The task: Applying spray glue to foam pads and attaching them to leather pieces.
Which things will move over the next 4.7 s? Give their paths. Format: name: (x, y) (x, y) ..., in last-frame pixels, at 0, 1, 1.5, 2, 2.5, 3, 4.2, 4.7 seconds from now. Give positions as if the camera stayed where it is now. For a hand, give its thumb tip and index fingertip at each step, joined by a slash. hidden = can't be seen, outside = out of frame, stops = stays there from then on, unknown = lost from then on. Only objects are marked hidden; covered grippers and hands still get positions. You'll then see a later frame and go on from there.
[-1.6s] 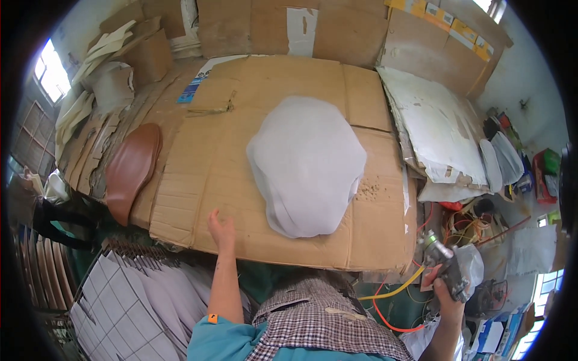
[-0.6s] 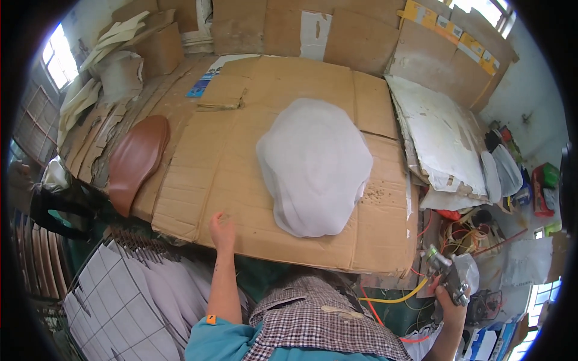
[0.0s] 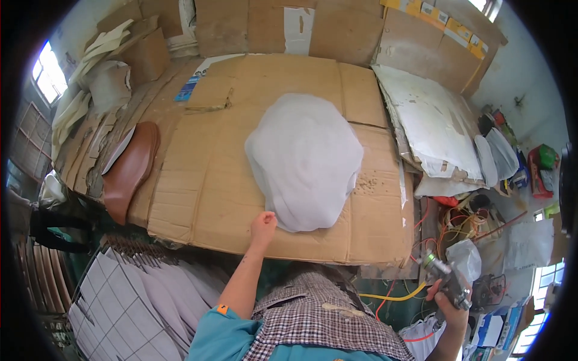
metal spray glue gun: (448, 280) (455, 252) (461, 232) (448, 226) (446, 245) (444, 270) (441, 266) (451, 268)
white-backed leather piece: (305, 162) (306, 160) (309, 157) (316, 153) (192, 285) (181, 262) (192, 280) (189, 285)
left hand: (274, 218)/(272, 214) (299, 212)/(295, 216) (307, 214)/(302, 210) (282, 197)/(280, 190) (143, 250)/(138, 223) (132, 266)/(132, 242) (149, 284)/(139, 245) (156, 285)/(132, 248)
right hand: (439, 292)/(447, 266) (449, 268)/(451, 245) (458, 244)/(458, 223) (453, 237)/(448, 215) (446, 259)/(445, 234) (438, 286)/(442, 257) (435, 285)/(437, 258) (447, 281)/(449, 260)

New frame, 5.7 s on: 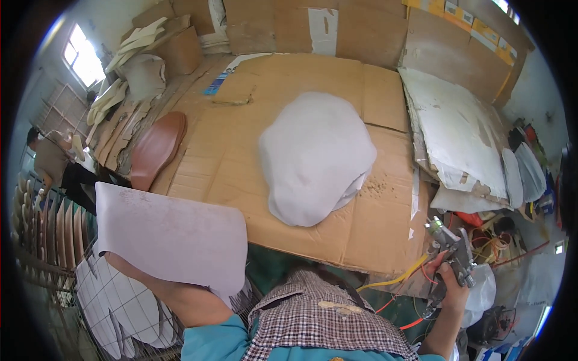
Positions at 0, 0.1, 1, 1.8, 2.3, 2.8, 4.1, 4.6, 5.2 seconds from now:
metal spray glue gun: (454, 251) (459, 245) hidden hidden hidden (364, 217) (364, 217) hidden hidden
white-backed leather piece: (173, 238) (174, 239) (156, 187) (80, 303) (94, 311) stops
white-backed leather piece: (316, 157) (316, 157) (316, 157) (316, 157) (316, 157) (315, 152) (305, 164) (187, 189) (125, 295)
left hand: (113, 230)/(122, 196) (110, 228)/(118, 195) (51, 260)/(49, 244) outside (77, 326)/(74, 322) (266, 211)/(264, 209) (259, 214)/(258, 207) (114, 246)/(111, 233) outside
right hand: (444, 266)/(444, 255) (450, 258)/(450, 248) (256, 145)/(243, 139) (64, 252)/(63, 250) (214, 213)/(212, 207) (294, 204)/(295, 201) (349, 125)/(352, 125) (214, 84)/(213, 88) (116, 204)/(116, 202)

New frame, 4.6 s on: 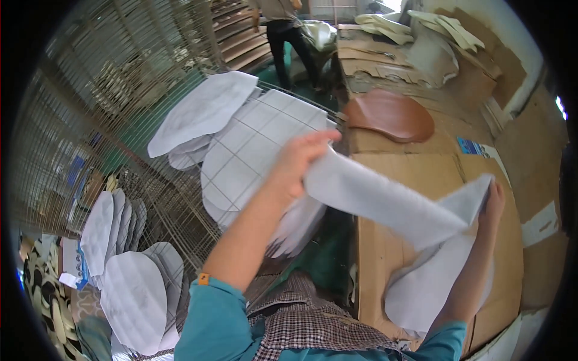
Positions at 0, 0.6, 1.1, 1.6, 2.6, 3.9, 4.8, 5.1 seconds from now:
white-backed leather piece: (402, 203) (235, 149) (287, 114) stops
hinged wire rack shelf: (113, 113) (113, 113) (113, 113) (91, 110) (192, 221) (227, 152) (341, 126) (341, 126)
left hand: (326, 152)/(335, 139) (175, 194)/(176, 186) (82, 124)/(84, 126) (89, 113)/(83, 116) (318, 230)/(318, 212) (218, 233)/(211, 228) (393, 265)/(398, 259) (415, 307)/(429, 299)
right hand: (491, 181)/(487, 181) (340, 109)/(340, 107) (393, 165)/(396, 163) (419, 207)/(420, 204) (422, 276)/(422, 273) (327, 109)/(333, 106) (389, 349)/(405, 353) (376, 351)/(394, 352)

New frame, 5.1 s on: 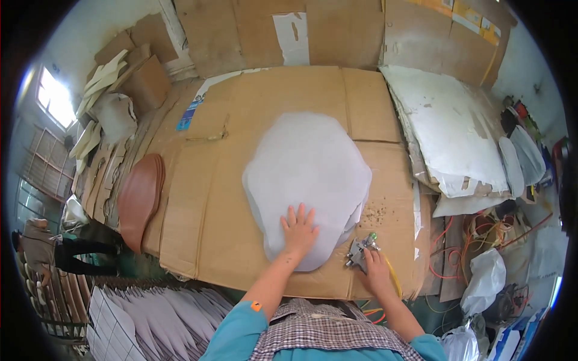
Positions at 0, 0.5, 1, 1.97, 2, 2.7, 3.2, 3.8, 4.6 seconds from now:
metal spray glue gun: (361, 252) (403, 293) (415, 321) (385, 353) (385, 351) (413, 354) outside (419, 339) (406, 348)
left hand: (317, 228)/(312, 210) (269, 231)/(259, 218) (222, 261)/(216, 254) (313, 261)/(318, 240) (313, 262)/(317, 240) (309, 271)/(310, 249) (310, 275)/(309, 256) (299, 263)/(293, 254) (297, 257)/(286, 262)
right hand: (362, 270)/(368, 250) (390, 311)/(397, 281) (398, 335)/(418, 303) outside/(385, 338) outside/(387, 337) outside/(414, 340) outside/(405, 353) (403, 350)/(422, 325) outside/(408, 332)

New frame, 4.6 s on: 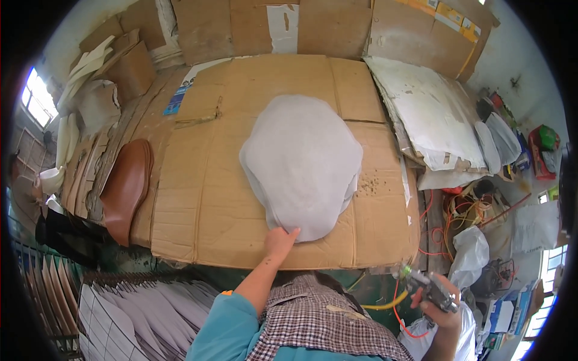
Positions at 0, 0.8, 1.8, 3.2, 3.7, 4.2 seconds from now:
metal spray glue gun: (431, 289) (416, 270) (426, 283) (428, 307) (431, 266) (437, 286)
right hand: (423, 305)/(428, 274) (407, 287)/(413, 258) (423, 298)/(425, 267) (421, 326)/(429, 297) (421, 283)/(428, 260) (427, 307)/(434, 278)

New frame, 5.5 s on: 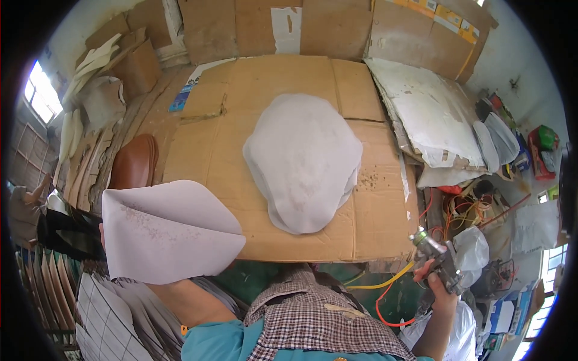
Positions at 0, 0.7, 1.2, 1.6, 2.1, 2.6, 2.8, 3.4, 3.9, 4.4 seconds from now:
metal spray glue gun: (438, 257) (408, 190) (358, 189) stops
white-backed leather piece: hidden (175, 229) (177, 261) (181, 300) (180, 360) outside outside outside outside hidden
right hand: (431, 275)/(435, 256) (401, 199)/(404, 181) (268, 191)/(260, 177) (212, 178)/(201, 180) (96, 246)/(86, 244) outside unknown

